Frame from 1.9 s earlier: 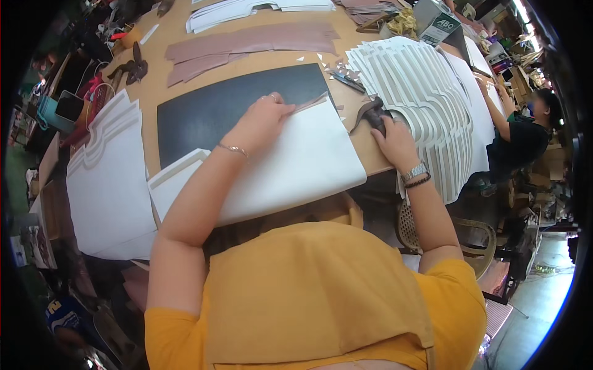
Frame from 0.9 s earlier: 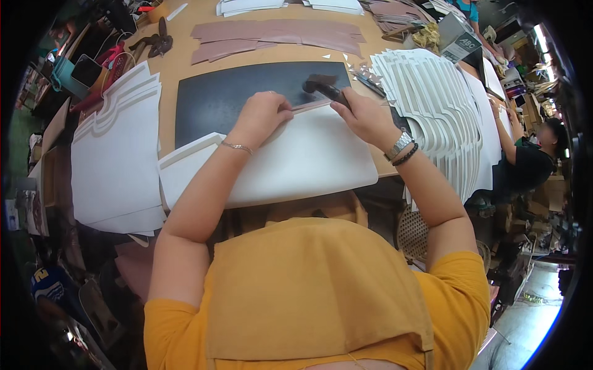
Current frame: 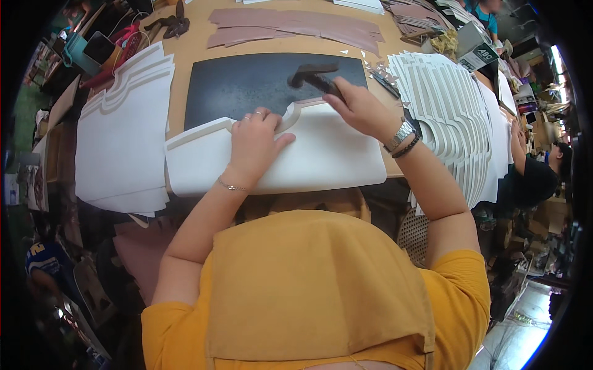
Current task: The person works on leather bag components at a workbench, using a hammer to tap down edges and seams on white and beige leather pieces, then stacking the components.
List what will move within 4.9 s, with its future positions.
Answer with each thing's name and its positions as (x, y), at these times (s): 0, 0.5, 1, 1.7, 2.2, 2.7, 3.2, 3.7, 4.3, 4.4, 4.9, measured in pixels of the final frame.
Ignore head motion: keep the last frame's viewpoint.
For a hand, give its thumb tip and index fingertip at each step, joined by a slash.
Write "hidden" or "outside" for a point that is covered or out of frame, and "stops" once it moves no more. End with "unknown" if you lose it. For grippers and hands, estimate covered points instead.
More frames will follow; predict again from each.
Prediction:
dark metal hammer: (320, 81) (339, 91) (338, 93) (332, 83) (332, 87) (333, 89) (330, 91) (330, 91) (322, 99) (327, 90) (336, 77)
white-backed pinkish leather panel: (285, 153) (289, 148) (295, 147) (293, 148) (292, 148) (292, 147) (290, 147) (289, 147) (288, 148) (287, 148) (311, 139)
left hand: (291, 138)/(278, 123) (300, 122)/(288, 107) (308, 103)/(304, 95) (311, 103)/(307, 99) (304, 105)/(302, 101) (301, 106)/(300, 102) (298, 108)/(296, 106) (290, 111)/(290, 112) (291, 113)/(289, 113) (289, 115)/(287, 114) (295, 102)/(291, 98)
right hand: (326, 99)/(338, 96) (344, 108)/(353, 110) (342, 108)/(352, 110) (336, 98)/(348, 96) (338, 101)/(350, 97) (338, 102)/(349, 96) (338, 104)/(349, 98) (340, 105)/(352, 101) (332, 114)/(344, 109) (336, 102)/(348, 96) (341, 91)/(352, 91)

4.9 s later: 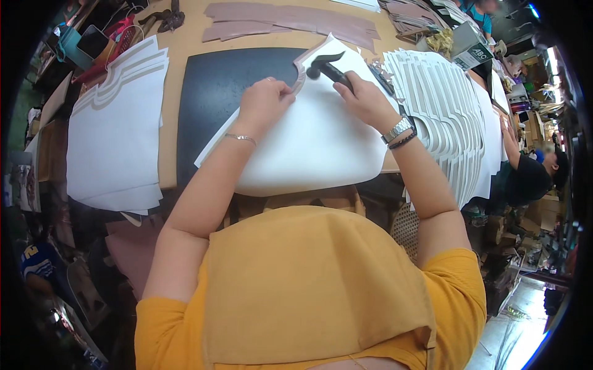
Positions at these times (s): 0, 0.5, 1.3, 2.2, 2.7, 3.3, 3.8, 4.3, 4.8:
dark metal hammer: (332, 72) (318, 75) (315, 105) (301, 109) (300, 113) (303, 119) (295, 124) (295, 124) (289, 121)
white-backed pinkish leather panel: (306, 134) (308, 136) (314, 144) (315, 146) (313, 145) (309, 147) (305, 150) (303, 151) (300, 150)
left hand: (290, 97)/(286, 93) (286, 106)/(284, 99) (281, 126)/(272, 116) (273, 129)/(274, 125) (267, 131)/(266, 127) (261, 131)/(261, 126) (258, 131)/(259, 124) (255, 130)/(256, 124) (250, 153)/(248, 137)
right hand: (337, 86)/(347, 86) (323, 91)/(335, 87) (321, 121)/(335, 117) (311, 127)/(323, 120) (309, 131)/(324, 125) (311, 136)/(326, 132) (304, 142)/(320, 136) (305, 141)/(321, 137) (298, 138)/(313, 134)

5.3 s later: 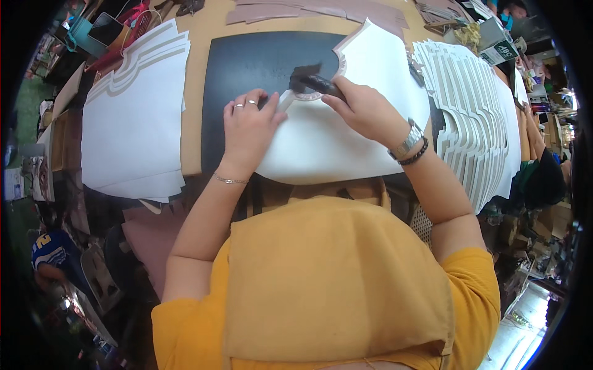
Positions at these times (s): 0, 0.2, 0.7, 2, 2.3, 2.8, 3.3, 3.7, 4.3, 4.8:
dark metal hammer: (317, 83) (330, 92) (312, 81) (285, 116) (298, 88) (392, 86) (427, 114) (433, 124) stops
white-backed pinkish leather panel: (334, 128) (336, 125) (337, 129) (346, 116) (353, 117) (291, 108) (275, 97) (307, 76) (322, 111) (302, 116)
left hand: (281, 116)/(274, 97) (283, 109)/(280, 95) (282, 110)/(284, 97) (250, 145)/(251, 138) (250, 146)/(249, 141) (224, 87)/(212, 66) (315, 128)/(311, 105) (195, 67)/(236, 40) (206, 93)/(201, 92) (194, 107)/(190, 106)
right hand: (326, 101)/(340, 97) (337, 110)/(349, 110) (323, 95)/(335, 90) (296, 131)/(307, 118) (302, 109)/(314, 102) (391, 103)/(397, 96) (415, 113)/(423, 101) (426, 100)/(407, 84) (399, 114)/(404, 101) (391, 108)/(397, 95)

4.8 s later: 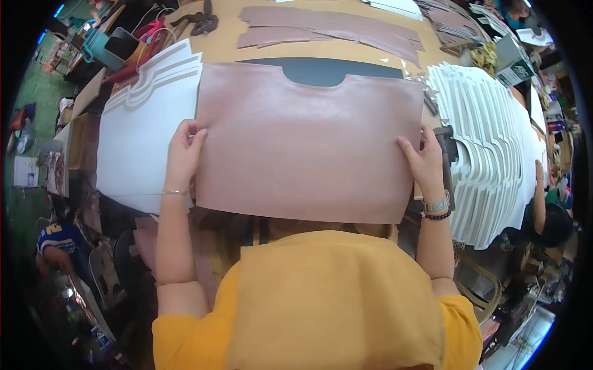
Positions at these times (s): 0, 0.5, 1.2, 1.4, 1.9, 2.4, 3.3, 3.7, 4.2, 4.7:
white-backed pinkish leather panel: (308, 148) (303, 151) (165, 225) (166, 238) (177, 264) (166, 276) (149, 272) stops
white-backed pinkish leather panel: (139, 143) (139, 143) (139, 143) (139, 143) (139, 143) (139, 143) (138, 152) (139, 140) (291, 119) (295, 119)
small dark thread snips: (430, 104) (430, 104) (430, 104) (430, 104) (430, 104) (430, 104) (430, 104) (423, 91) (411, 112) (390, 117)
left hand: (205, 131)/(202, 129) (201, 154)/(198, 151) (130, 238)/(126, 236) (152, 295)/(148, 296) (206, 273)/(197, 286) (193, 240)/(184, 240) (179, 142)/(164, 127) (155, 129)/(154, 113) (367, 175)/(376, 150) (370, 186)/(383, 159)
right hand: (401, 138)/(408, 123) (403, 133)/(407, 123) (391, 132)/(397, 117) (391, 130)/(396, 116) (391, 129)/(395, 118) (391, 129)/(395, 118) (385, 137)/(391, 127) (419, 97)/(423, 90) (409, 100)/(400, 106) (382, 106)/(391, 124)

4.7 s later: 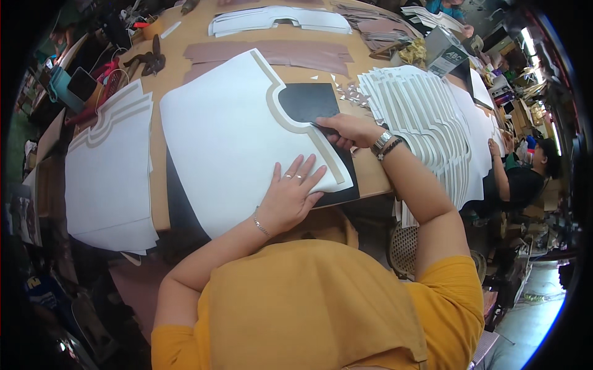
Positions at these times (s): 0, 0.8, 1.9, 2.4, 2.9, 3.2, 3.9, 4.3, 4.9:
white-backed pinkish leather panel: (236, 143) hidden (281, 180) (270, 183) (266, 182) (263, 179) (262, 181) (264, 183) (272, 179)
small dark thread snips: (324, 129) (324, 127) (292, 148) (301, 148) (271, 127) (266, 131) (265, 126) (264, 122) (308, 93)
right hand: (316, 119)/(327, 135) (314, 120)/(322, 137) (286, 158)/(292, 142) (291, 162)/(299, 146) (271, 126)/(274, 130) (261, 124)/(261, 137) (261, 120)/(257, 136) (264, 117)/(263, 135) (300, 100)/(307, 92)

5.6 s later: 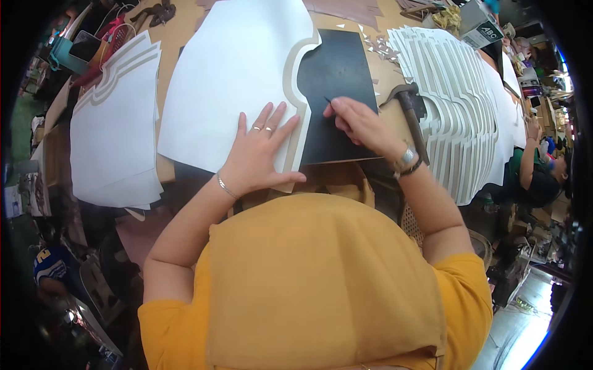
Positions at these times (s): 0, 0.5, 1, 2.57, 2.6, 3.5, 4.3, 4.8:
white-backed pinkish leather panel: (236, 92) (236, 101) (236, 102) (225, 104) (225, 104) (236, 85) stops
small dark thread snips: (332, 105) (321, 108) (315, 109) (333, 102) (336, 105) (330, 65) (324, 63) (322, 63)
left hand: (297, 167)/(294, 116) (291, 172)/(296, 129) (294, 173)/(299, 130) (303, 200)/(308, 139) (294, 215)/(313, 152) (299, 78)/(293, 77) stops
right hand: (332, 103)/(327, 119) (310, 100)/(318, 123) (308, 103)/(320, 122) (322, 91)/(328, 111) (327, 90)/(331, 110) (326, 72)/(334, 64) (322, 69)/(330, 64) (319, 69)/(326, 63)

